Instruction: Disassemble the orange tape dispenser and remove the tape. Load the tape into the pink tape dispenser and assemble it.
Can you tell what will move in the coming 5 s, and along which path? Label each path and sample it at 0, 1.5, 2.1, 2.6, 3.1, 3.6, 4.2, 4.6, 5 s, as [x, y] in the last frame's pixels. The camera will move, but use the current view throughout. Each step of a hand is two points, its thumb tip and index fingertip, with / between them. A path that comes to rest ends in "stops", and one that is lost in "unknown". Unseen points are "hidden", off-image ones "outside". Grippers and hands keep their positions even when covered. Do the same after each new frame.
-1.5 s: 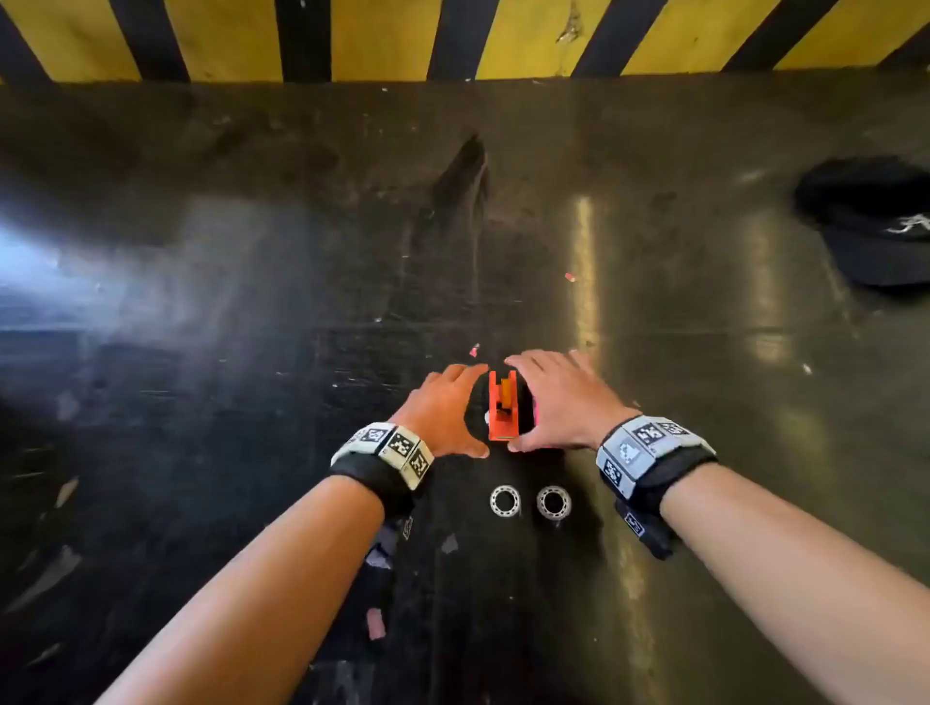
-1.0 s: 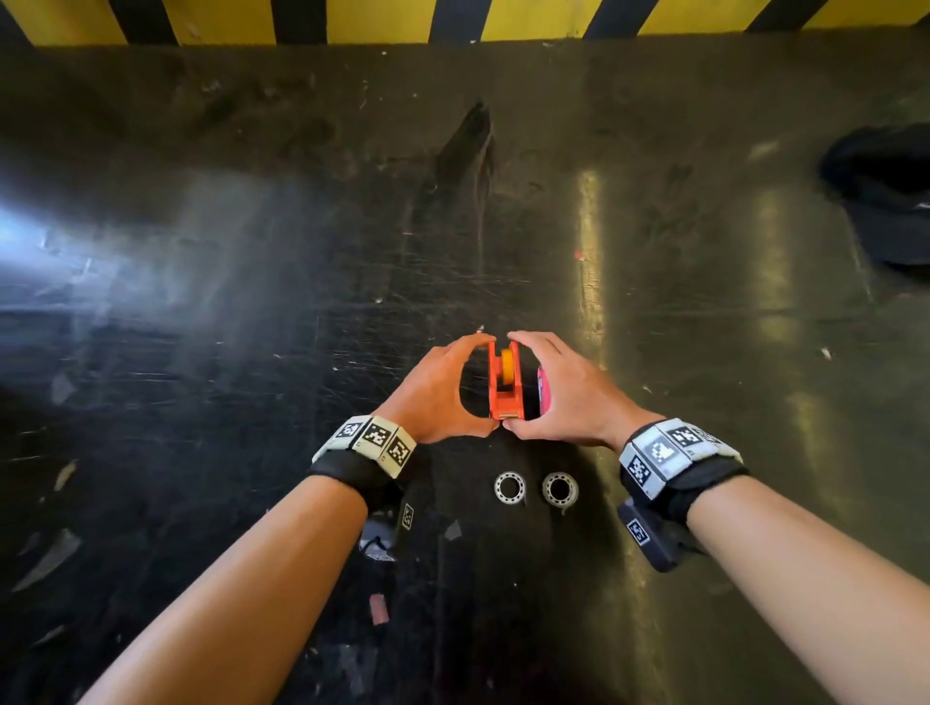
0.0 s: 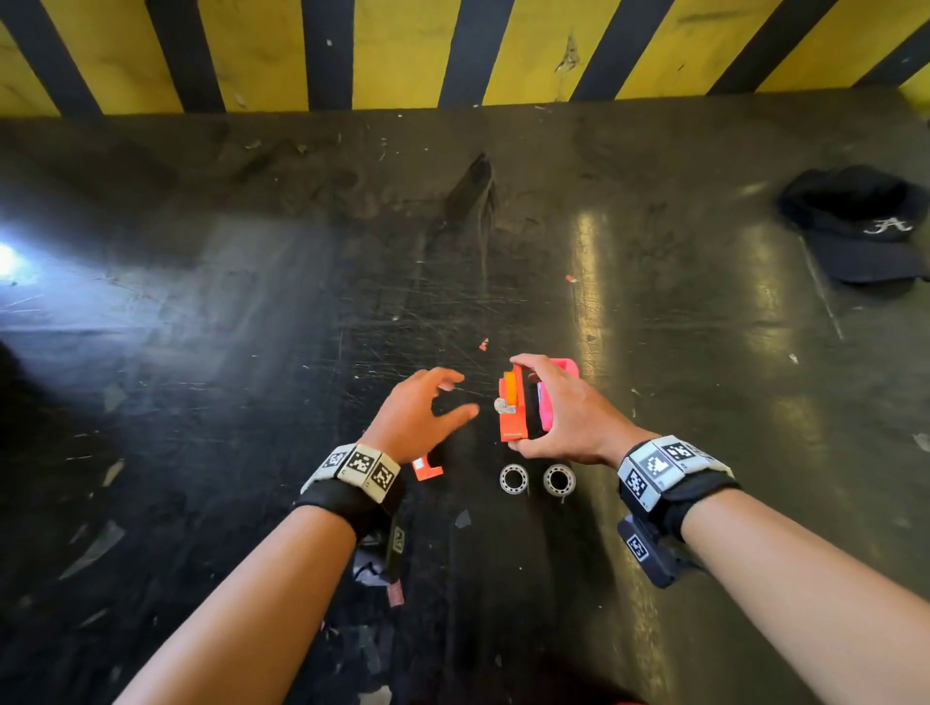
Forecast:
orange tape dispenser body: [514, 407] [554, 413] [529, 420] [524, 411] [513, 410] [533, 406] [531, 404] [525, 406] [523, 413]
orange dispenser side cover: [426, 467] [426, 467] [426, 467] [426, 467] [430, 441] [516, 404] [526, 418] [522, 423] [521, 434]
yellow tape roll: [509, 387] hidden [475, 443] stops
clear tape roll: [513, 478] [514, 454] [516, 395] [520, 388] [509, 385] [527, 379] [524, 383] [521, 387] [518, 387]
left hand: [476, 412]/[461, 374] [519, 471]/[525, 444] [514, 413]/[512, 378] [459, 421]/[453, 375] [448, 470]/[423, 402] [504, 433]/[501, 349] [512, 444]/[511, 358] [511, 444]/[510, 356] [513, 395]/[514, 352]
right hand: [514, 444]/[516, 359] [549, 451]/[557, 365] [520, 459]/[527, 367] [519, 446]/[524, 374] [511, 442]/[513, 373] [527, 439]/[530, 364] [525, 447]/[525, 368] stops

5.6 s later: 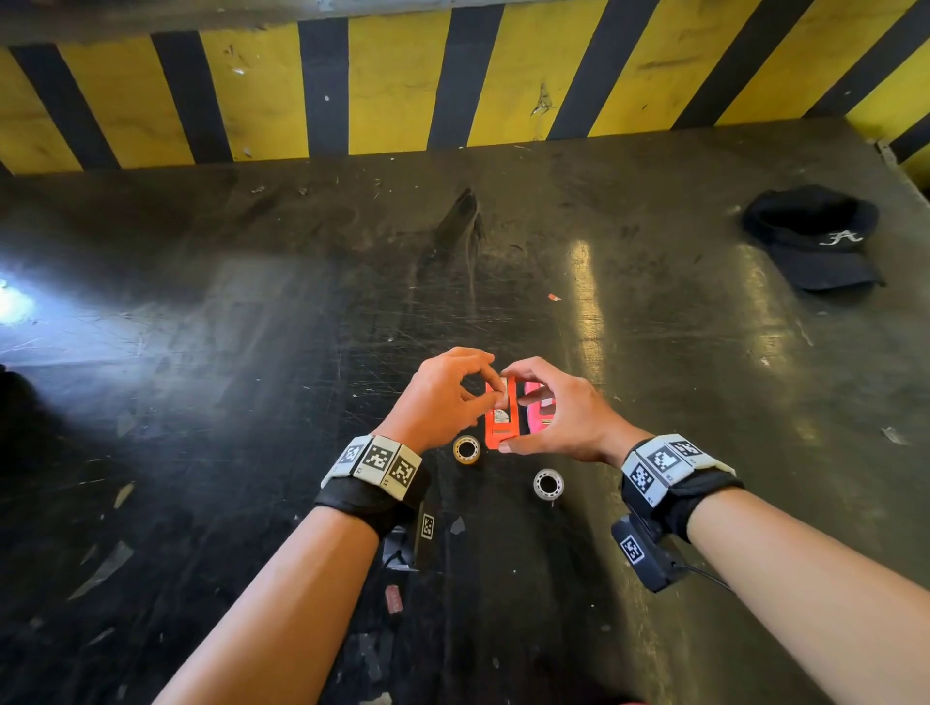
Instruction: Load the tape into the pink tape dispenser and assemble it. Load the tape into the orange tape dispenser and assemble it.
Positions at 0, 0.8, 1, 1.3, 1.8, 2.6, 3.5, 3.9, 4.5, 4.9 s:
orange tape dispenser body: [506, 416] [508, 423] [507, 420] [508, 415] [511, 415] [500, 403] [502, 394] [503, 398] stops
orange dispenser side cover: [490, 417] [490, 414] [489, 411] [491, 408] [494, 411] [485, 399] [490, 391] [490, 395] stops
clear tape roll: hidden hidden hidden hidden hidden [546, 392] [545, 388] [531, 388] [508, 380] [501, 384]
left hand: [501, 398]/[501, 391] [498, 439]/[504, 417] [499, 444]/[502, 425] [499, 451]/[508, 414] [513, 432]/[505, 385] [504, 438]/[489, 355] [513, 418]/[501, 355] [535, 413]/[533, 373] [504, 400]/[510, 367] [501, 402]/[502, 371]
right hand: [502, 449]/[505, 376] [512, 466]/[507, 384] [508, 463]/[506, 384] [505, 460]/[506, 378] [510, 460]/[510, 375] [533, 452]/[526, 359] [543, 432]/[545, 361] [533, 437]/[533, 357] [546, 431]/[542, 359] [537, 419]/[545, 355]

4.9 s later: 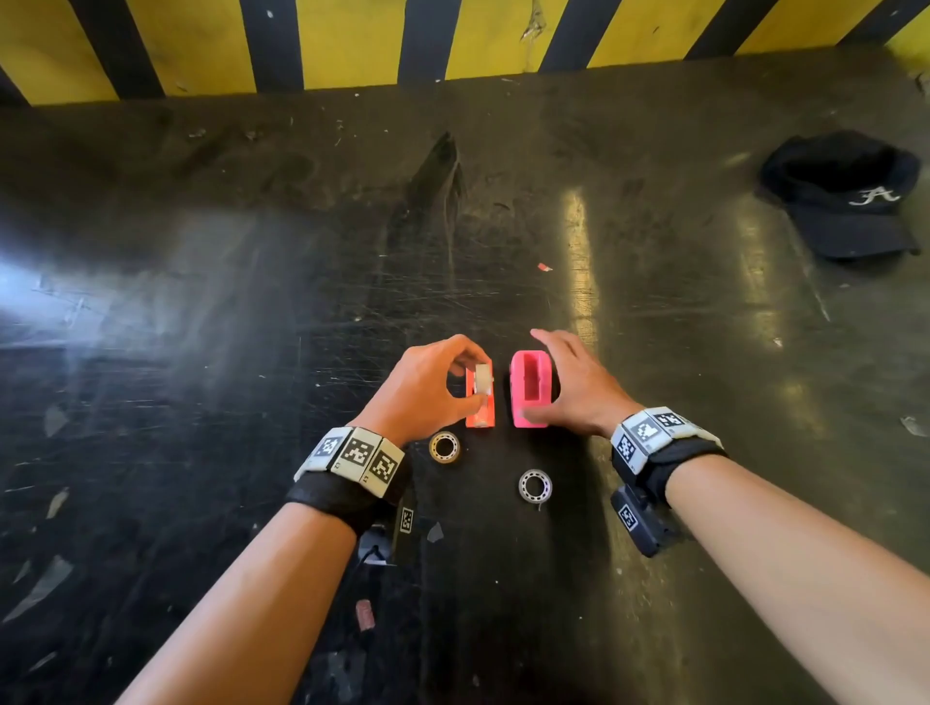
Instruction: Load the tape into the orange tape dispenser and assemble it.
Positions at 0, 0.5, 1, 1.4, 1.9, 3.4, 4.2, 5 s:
pink tape dispenser: [530, 388] [533, 393] [533, 393] [533, 393] [533, 393] [531, 389] [518, 398] [516, 409]
clear tape roll: [535, 487] [535, 487] [535, 487] [535, 487] [529, 454] [505, 387] [517, 381] [518, 391]
clear tape roll: [482, 379] [479, 391] [477, 420] [484, 490] [479, 496] stops
clear plastic tape spindle: hidden [492, 391] [510, 399] [535, 424] [555, 424] hidden hidden hidden
left hand: [481, 401]/[483, 364] [481, 415]/[479, 375] [480, 441]/[477, 406] [498, 498]/[491, 452] [529, 475]/[534, 437] [500, 410]/[500, 371] [515, 407]/[514, 360] [515, 405]/[513, 391]
right hand: [524, 415]/[534, 339] [492, 398]/[494, 385] [513, 406]/[524, 401] [538, 433]/[548, 431] [561, 427]/[565, 425] [533, 443]/[532, 347] [516, 448]/[521, 343] [514, 457]/[516, 368]

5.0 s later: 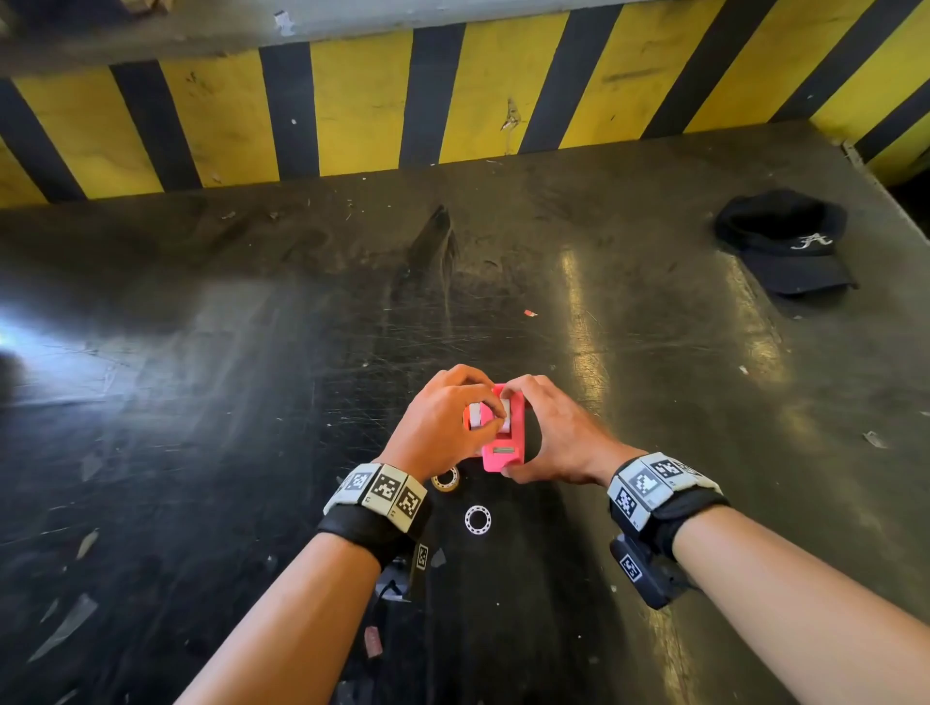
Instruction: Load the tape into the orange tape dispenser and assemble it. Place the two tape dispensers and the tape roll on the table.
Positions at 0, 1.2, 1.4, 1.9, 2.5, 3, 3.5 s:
pink tape dispenser: [503, 429] [504, 431] [505, 429] [519, 422] [518, 419] [514, 412] [514, 412]
yellow tape roll: [445, 477] [445, 477] [445, 477] [445, 477] [444, 477] [436, 488] [392, 434]
clear tape roll: [478, 519] [478, 519] [478, 519] [478, 519] [478, 519] [477, 521] [435, 430]
left hand: [502, 426]/[500, 414] [505, 466]/[509, 457] [501, 462]/[514, 457] [453, 437]/[476, 433] [448, 498]/[448, 454] [441, 502]/[436, 467] [398, 447]/[393, 418]
right hand: [505, 475]/[502, 396] [503, 478]/[506, 407] [500, 472]/[508, 401] [524, 467]/[521, 399] [525, 464]/[524, 396] [477, 541]/[463, 512] [431, 443]/[428, 423]

